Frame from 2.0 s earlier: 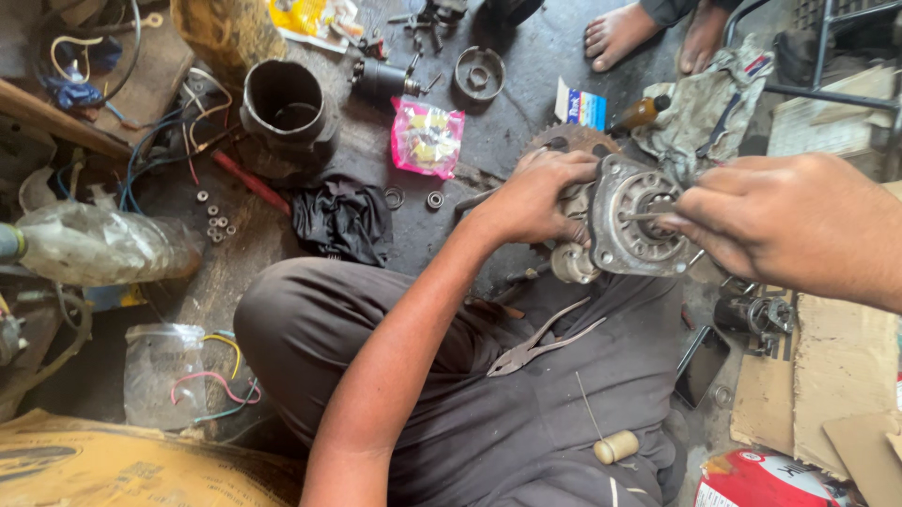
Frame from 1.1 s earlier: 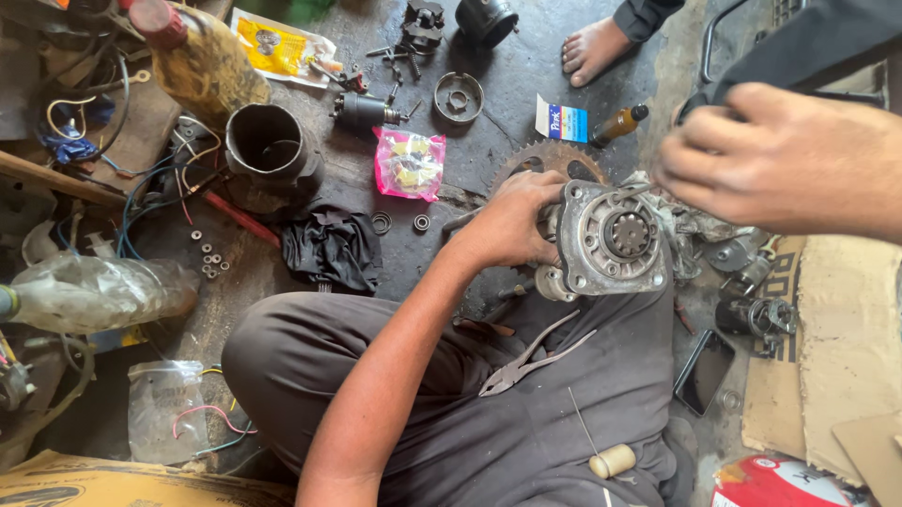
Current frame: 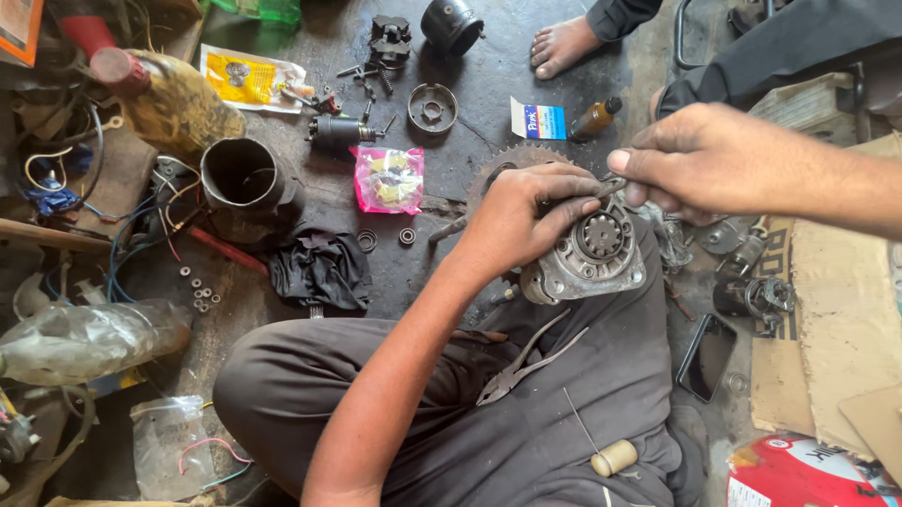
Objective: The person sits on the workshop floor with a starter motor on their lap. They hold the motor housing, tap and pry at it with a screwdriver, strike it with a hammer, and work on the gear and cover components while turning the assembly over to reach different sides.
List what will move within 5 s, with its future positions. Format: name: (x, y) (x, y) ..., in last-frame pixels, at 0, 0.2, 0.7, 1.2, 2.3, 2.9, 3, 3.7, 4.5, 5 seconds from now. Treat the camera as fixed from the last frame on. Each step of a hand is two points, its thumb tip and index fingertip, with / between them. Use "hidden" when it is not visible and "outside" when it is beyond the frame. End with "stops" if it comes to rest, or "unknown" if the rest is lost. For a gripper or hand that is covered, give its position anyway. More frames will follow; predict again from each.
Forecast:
left hand: (593, 208)/(597, 189) (593, 206)/(598, 189) (591, 207)/(596, 190) (589, 207)/(593, 188) (596, 208)/(604, 190) (595, 205)/(599, 188) (593, 206)/(597, 190) (583, 218)/(595, 189) (595, 307)/(600, 190) (604, 305)/(607, 246)
right hand: (613, 175)/(639, 192) (646, 198)/(659, 165) (657, 203)/(632, 181) (665, 180)/(646, 157) (665, 196)/(649, 176) (657, 173)/(656, 152) (654, 173)/(663, 152) (662, 195)/(653, 178) (679, 281)/(629, 252) (623, 285)/(636, 264)

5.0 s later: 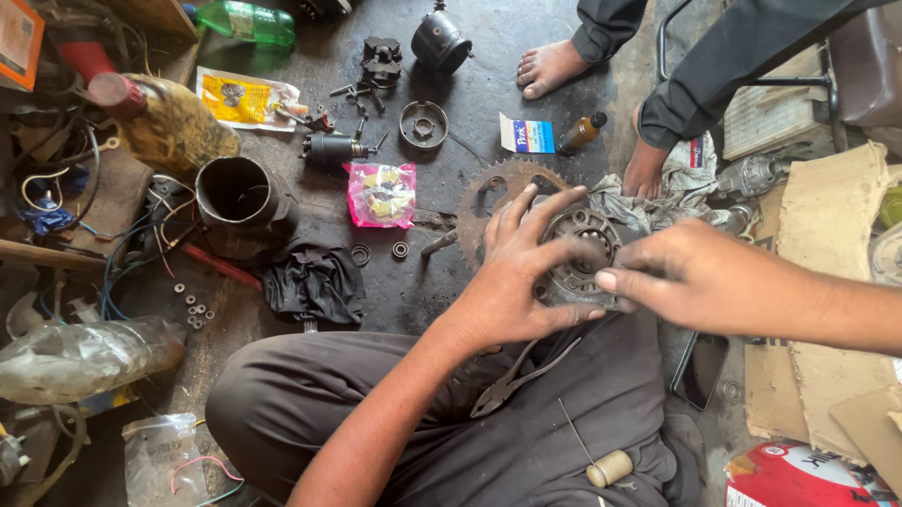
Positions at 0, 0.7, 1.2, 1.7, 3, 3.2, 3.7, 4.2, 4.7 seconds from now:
left hand: (593, 315)/(594, 257) (586, 305)/(587, 280) (586, 305)/(581, 265) (587, 303)/(580, 269) (581, 318)/(578, 197) (577, 321)/(576, 199) (578, 323)/(575, 193) (577, 318)/(576, 191) (570, 327)/(570, 194)
right hand: (610, 295)/(623, 275) (661, 287)/(646, 263) (661, 273)/(655, 239) (658, 294)/(645, 252) (620, 301)/(640, 287) (618, 289)/(659, 273) (650, 291)/(630, 259) (617, 305)/(627, 262) (642, 305)/(631, 255)

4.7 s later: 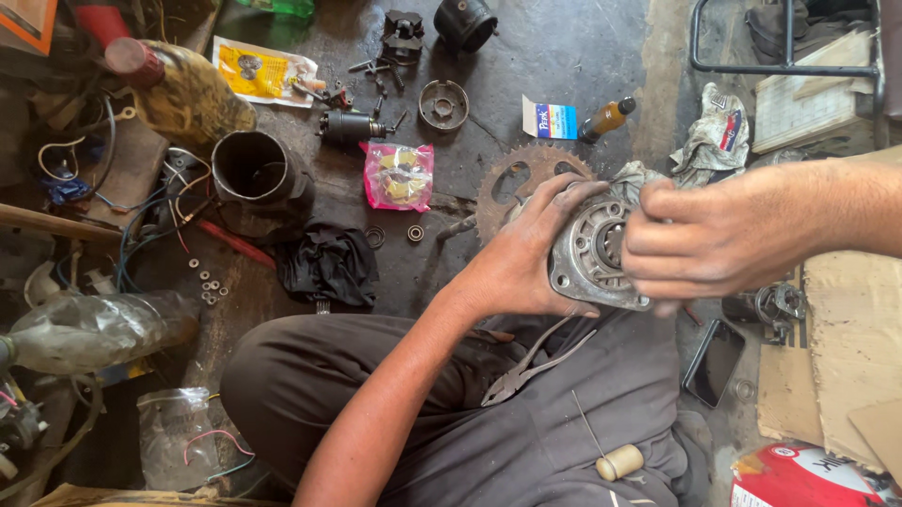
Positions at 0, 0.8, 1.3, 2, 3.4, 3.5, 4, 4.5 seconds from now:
metal starter motor housing: (595, 251) (592, 252) (585, 247) (506, 195) (577, 308) (575, 305) (584, 324) (611, 332)
left hand: (592, 319)/(601, 181) (581, 277)/(594, 185) (582, 284)/(567, 160) (512, 208)/(447, 129) (533, 246)/(557, 205) (534, 247)/(562, 214) (537, 272)/(561, 215) (545, 299)/(550, 190)
right hand: (669, 300)/(661, 248) (652, 314)/(646, 263) (639, 300)/(613, 270) (628, 368)/(632, 381) (601, 339)/(655, 205) (603, 337)/(655, 210) (602, 365)/(671, 239) (640, 355)/(686, 234)

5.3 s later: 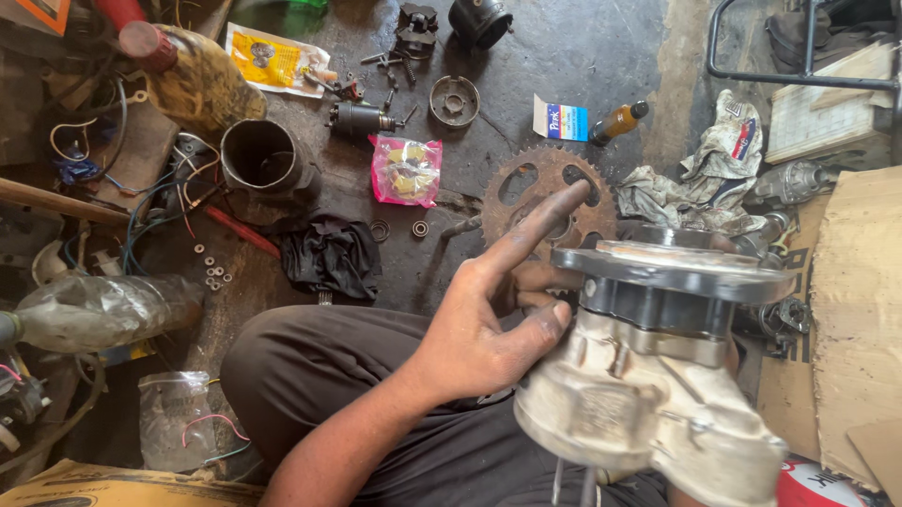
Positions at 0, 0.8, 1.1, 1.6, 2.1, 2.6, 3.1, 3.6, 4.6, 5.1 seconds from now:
metal starter motor housing: (655, 366) (685, 379) (687, 380) (664, 374) (661, 383) (652, 366) (654, 366) (644, 360) (622, 340) (580, 288)
left hand: (563, 315)/(578, 182) (599, 346)/(613, 222) (599, 344)/(602, 230) (597, 314)/(613, 251) (607, 345)/(608, 292) (592, 310)/(616, 249) (583, 338)/(615, 242) (556, 347)/(604, 237) (535, 302)/(593, 224) (528, 204)/(571, 201)
right hand: (727, 279)/(690, 222) (733, 339)/(711, 261) (743, 369)/(731, 282) (747, 413)/(749, 325) (713, 423)/(698, 297) (703, 391)/(699, 310) (736, 347)/(695, 271) (740, 340)/(725, 296) (703, 317)/(683, 297) (625, 277)/(568, 268)

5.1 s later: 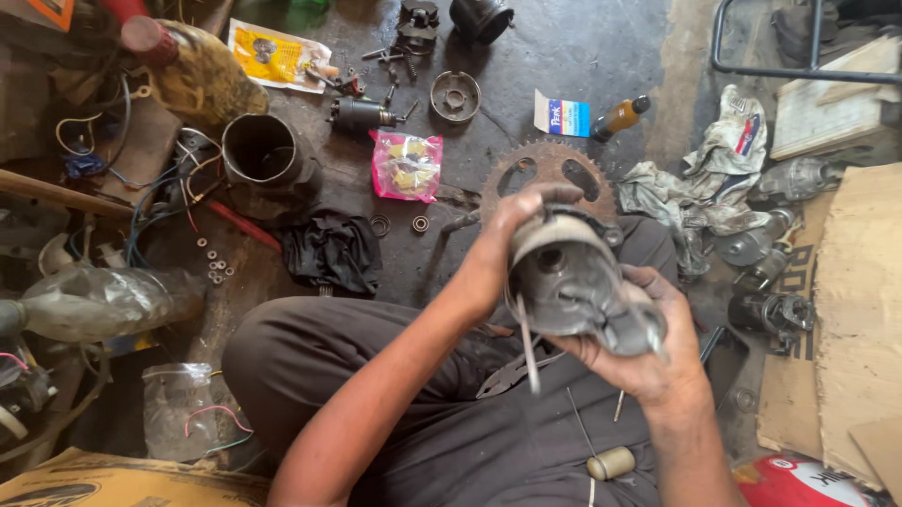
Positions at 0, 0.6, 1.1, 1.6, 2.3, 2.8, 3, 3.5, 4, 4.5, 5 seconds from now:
metal starter motor housing: (578, 282) (590, 210) (652, 151) (605, 160) (585, 178) (535, 197) (517, 196) (511, 208) (520, 209) (534, 217) (521, 226)
rusty metal pliers: (510, 375) (510, 375) (510, 375) (510, 375) (510, 375) (510, 375) (510, 375) (510, 375) (538, 343) (753, 324) (816, 256)
left hand: (525, 196)/(569, 194) (521, 121)/(571, 155) (615, 112)/(647, 139) (560, 122)/(589, 121) (560, 247)/(538, 117) (544, 258)/(523, 186) (535, 259)/(507, 189) (516, 259)/(494, 200) (522, 252)/(497, 177) (533, 254)/(530, 157) (527, 227)/(534, 184)
right hand: (624, 271)/(567, 262) (707, 197)/(618, 202) (702, 127)/(663, 145) (688, 139)/(675, 136) (659, 263)/(674, 233) (696, 441)/(715, 433) (678, 432)/(684, 426) (637, 347)/(639, 332) (515, 379)/(488, 363) (701, 350)/(688, 306) (757, 329)/(718, 272)

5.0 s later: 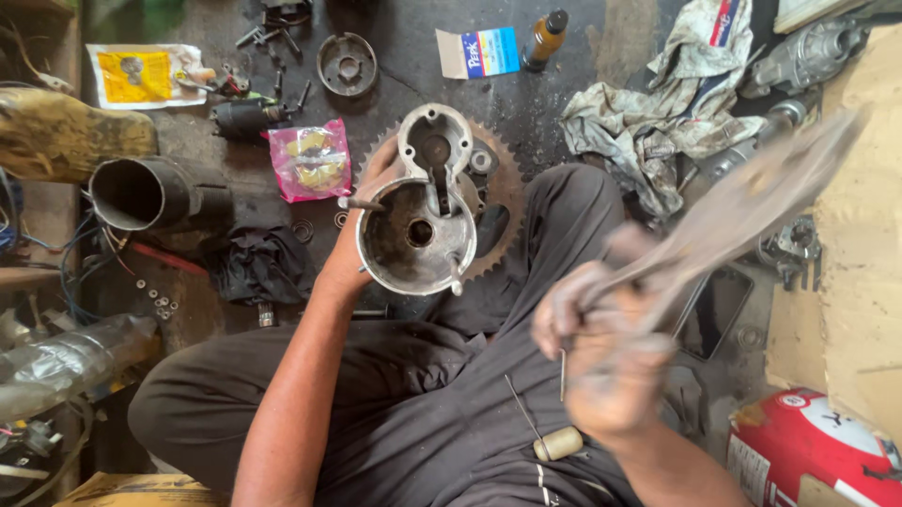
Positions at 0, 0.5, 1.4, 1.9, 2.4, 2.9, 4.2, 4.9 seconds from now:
metal starter motor housing: (421, 211) (424, 213) (422, 221) (418, 222) (417, 221) (417, 211) (339, 154) (268, 251)
rusty metal pliers: (719, 225) (562, 257) (535, 219) (657, 225) (485, 230) (599, 232) hidden hidden
left hand: (428, 210)/(427, 157) (426, 208)/(426, 172) (422, 208)/(427, 168) (423, 208)/(427, 163) (418, 211)/(423, 177) (424, 211)/(428, 163) (378, 189)/(369, 157) (185, 265)/(295, 195)
right hand: (634, 337)/(600, 259) (523, 289)/(505, 309) (541, 286)/(505, 283) (601, 303)/(554, 281) (501, 286)/(481, 316) (605, 289)/(569, 285) (657, 322)/(680, 307) (587, 329)/(588, 310)

